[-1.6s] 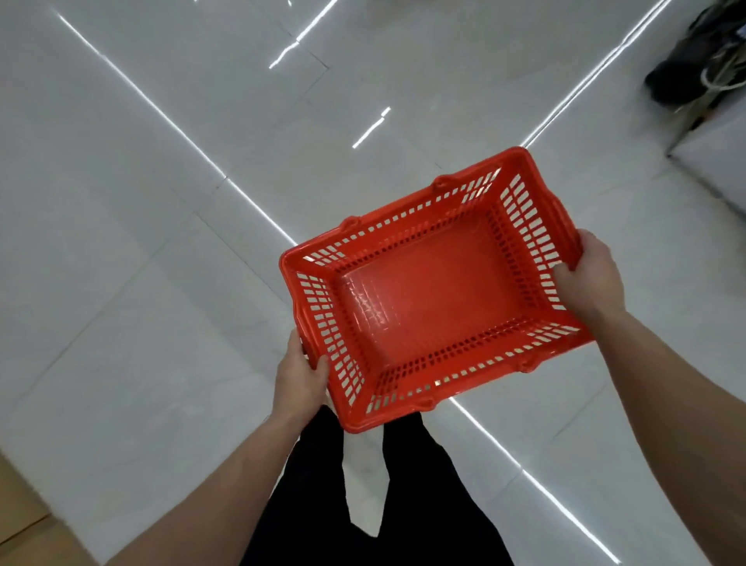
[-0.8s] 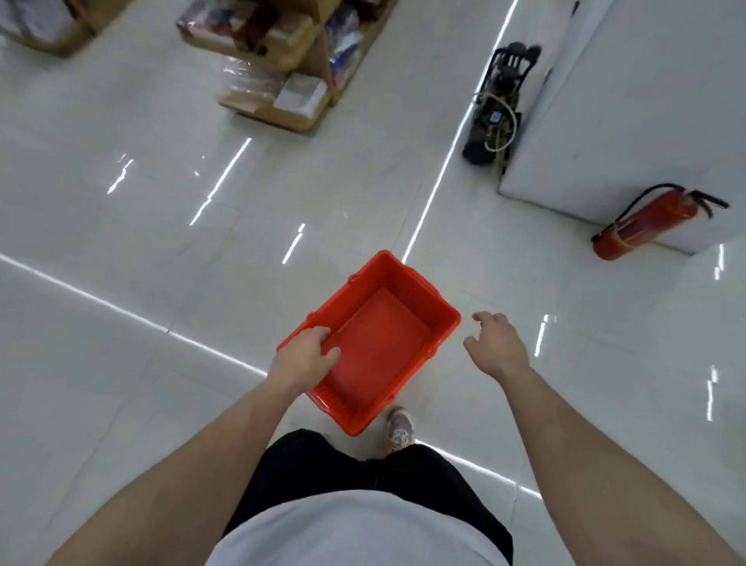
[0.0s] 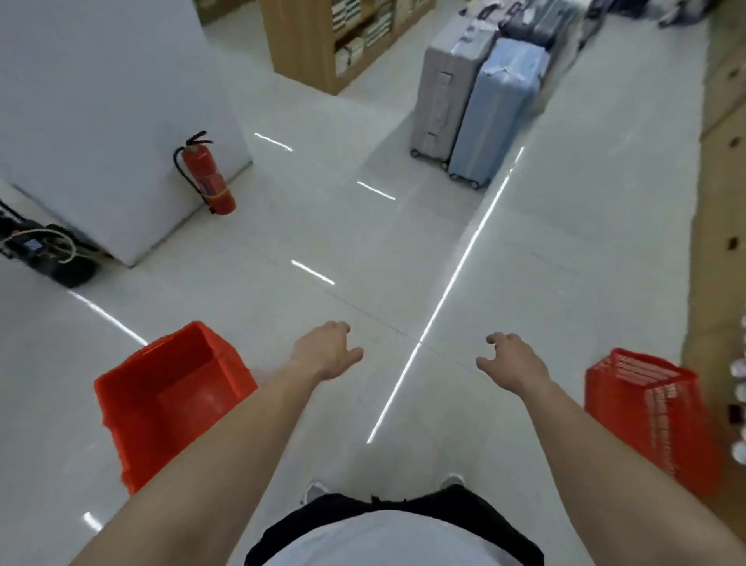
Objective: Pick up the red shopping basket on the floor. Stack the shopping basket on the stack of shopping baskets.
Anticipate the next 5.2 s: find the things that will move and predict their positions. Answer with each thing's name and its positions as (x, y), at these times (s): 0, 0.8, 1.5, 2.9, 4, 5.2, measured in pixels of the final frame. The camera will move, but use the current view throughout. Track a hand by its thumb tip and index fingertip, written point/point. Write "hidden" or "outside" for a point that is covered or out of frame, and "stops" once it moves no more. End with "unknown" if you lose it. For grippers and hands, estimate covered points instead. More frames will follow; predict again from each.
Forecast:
red shopping basket: (650, 418) (650, 418) (650, 418) (603, 395) (640, 306) (295, 425)
left hand: (361, 349)/(346, 328) (692, 368)/(670, 346) (700, 330)/(688, 321) (600, 349)/(596, 337) (585, 250)/(564, 249) outside
right hand: (478, 360)/(490, 340) outside (744, 429)/outside (629, 447)/(638, 457) outside (356, 306)/(353, 294)

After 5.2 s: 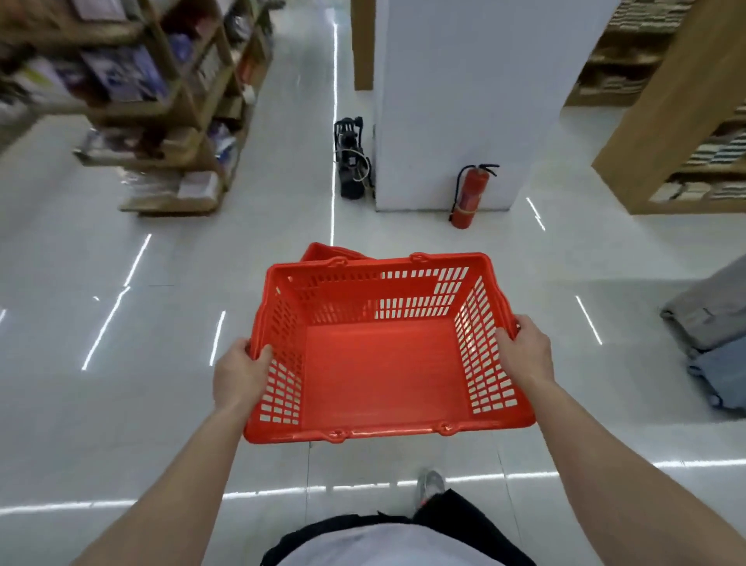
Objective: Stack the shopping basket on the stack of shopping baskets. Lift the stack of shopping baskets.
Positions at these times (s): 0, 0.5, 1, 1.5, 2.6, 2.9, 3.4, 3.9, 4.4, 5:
red shopping basket: (387, 350) (349, 284) (335, 274) (328, 272) (329, 297) (329, 297) (329, 297) (330, 289) (367, 242) (436, 206)
stack of red shopping baskets: (338, 274) (338, 274) (338, 274) (338, 274) (338, 274) (338, 274) (338, 274) (363, 302) (389, 264) (447, 227)
left hand: (267, 344)/(260, 349) (269, 313)/(262, 320) (300, 321)/(292, 327) (291, 313)/(286, 320) (356, 352)/(340, 367) (363, 356)/(346, 374) (358, 359)/(339, 368) (356, 346)/(337, 361) (372, 297)/(351, 303) (415, 249)/(396, 245)
right hand: (502, 324)/(506, 319) (407, 223)/(408, 220) (352, 209)/(349, 210) (344, 212)/(342, 214) (396, 270)/(393, 264) (400, 280)/(398, 272) (382, 293)/(382, 279) (378, 293)/(375, 278) (408, 263)/(413, 251) (464, 239)/(474, 233)

